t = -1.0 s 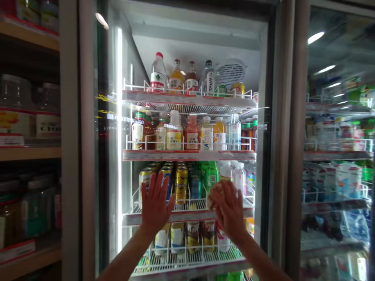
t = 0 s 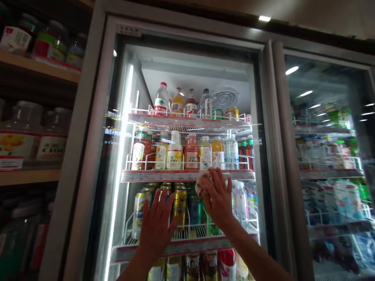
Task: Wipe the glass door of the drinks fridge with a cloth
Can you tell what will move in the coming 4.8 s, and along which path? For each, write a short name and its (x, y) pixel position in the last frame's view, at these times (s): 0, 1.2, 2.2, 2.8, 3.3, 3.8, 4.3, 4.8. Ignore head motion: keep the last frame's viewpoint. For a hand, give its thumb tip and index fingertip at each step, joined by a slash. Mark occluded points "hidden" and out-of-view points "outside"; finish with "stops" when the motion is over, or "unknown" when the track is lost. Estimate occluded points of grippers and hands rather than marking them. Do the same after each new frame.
beige patterned cloth: (205, 182) (259, 186) (201, 159) (178, 166) (180, 179) (182, 192) (187, 168) (175, 212)
left hand: (178, 215)/(175, 196) (182, 195)/(177, 176) (151, 190)/(143, 172) (140, 196)/(133, 178) (139, 199)/(132, 181) (140, 200)/(132, 183) (139, 201)/(132, 183) (139, 203)/(132, 185)
right hand: (205, 202)/(201, 190) (257, 194)/(256, 181) (199, 179)/(195, 165) (174, 181)/(171, 169) (179, 189)/(175, 177) (184, 195)/(179, 184) (182, 186)/(179, 172) (182, 207)/(175, 195)

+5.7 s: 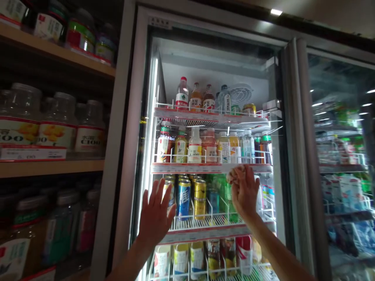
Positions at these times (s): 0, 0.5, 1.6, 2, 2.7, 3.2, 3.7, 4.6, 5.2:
beige patterned cloth: (237, 175) (222, 195) (240, 172) (252, 173) (276, 166) (227, 167) (214, 166) (196, 110) (259, 119)
right hand: (228, 191)/(225, 177) (231, 193)/(225, 180) (230, 184)/(230, 171) (245, 184)/(247, 169) (269, 174)/(272, 163) (230, 171)/(228, 157) (232, 173)/(239, 156) (267, 163)/(274, 148) (276, 143)/(287, 130)

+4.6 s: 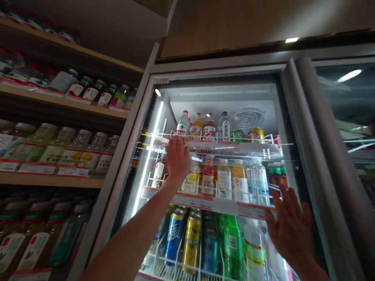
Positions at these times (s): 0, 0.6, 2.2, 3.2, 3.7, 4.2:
beige patterned cloth: (178, 141) (253, 148) (175, 178) (160, 218) (191, 239) (201, 261)
left hand: (188, 148)/(185, 138) (256, 160)/(258, 150) (188, 187)/(182, 172) (170, 234)/(165, 215) (185, 262)/(184, 236) (186, 271)/(192, 249)
right hand: (267, 210)/(273, 189) (281, 181)/(295, 164) (276, 192)/(277, 173) unknown

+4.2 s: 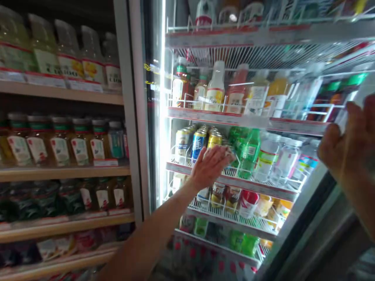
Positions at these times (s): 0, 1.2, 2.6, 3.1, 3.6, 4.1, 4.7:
beige patterned cloth: (226, 155) (229, 156) (195, 166) (166, 132) (188, 120) (219, 131) (187, 103)
left hand: (212, 160)/(219, 147) (214, 157)/(225, 147) (193, 174)/(200, 166) (185, 146)/(181, 132) (198, 136)/(198, 121) (208, 137)/(214, 123) (200, 120)/(200, 103)

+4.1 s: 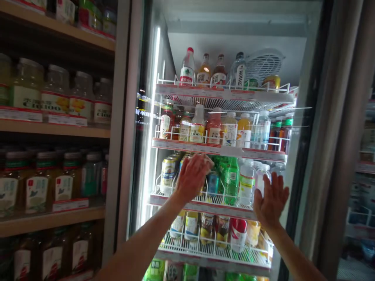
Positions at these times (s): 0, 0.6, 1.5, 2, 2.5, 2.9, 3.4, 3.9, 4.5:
beige patterned cloth: (204, 163) (175, 139) (149, 124) (162, 117) (190, 114) (182, 112) (184, 117) (218, 155) (230, 162)
left hand: (195, 169)/(200, 156) (187, 154)/(187, 139) (169, 133)/(167, 121) (182, 131)/(181, 117) (201, 130)/(202, 117) (198, 130)/(202, 115) (195, 136)/(199, 122) (214, 170)/(223, 160) (222, 169)/(234, 163)

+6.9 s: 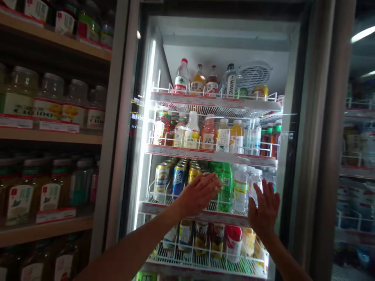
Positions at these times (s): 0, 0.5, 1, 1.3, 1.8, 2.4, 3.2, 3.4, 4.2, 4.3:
beige patterned cloth: (213, 182) (175, 167) (147, 176) (159, 178) (151, 168) (189, 188) (205, 177) (174, 155) (178, 150) (178, 149)
left hand: (206, 188)/(216, 179) (184, 186)/(189, 174) (161, 190)/(163, 177) (169, 191)/(171, 178) (168, 180)/(167, 166) (185, 196)/(192, 185) (199, 184)/(206, 171) (190, 173)/(190, 157) (189, 167)/(190, 151) (188, 165)/(187, 149)

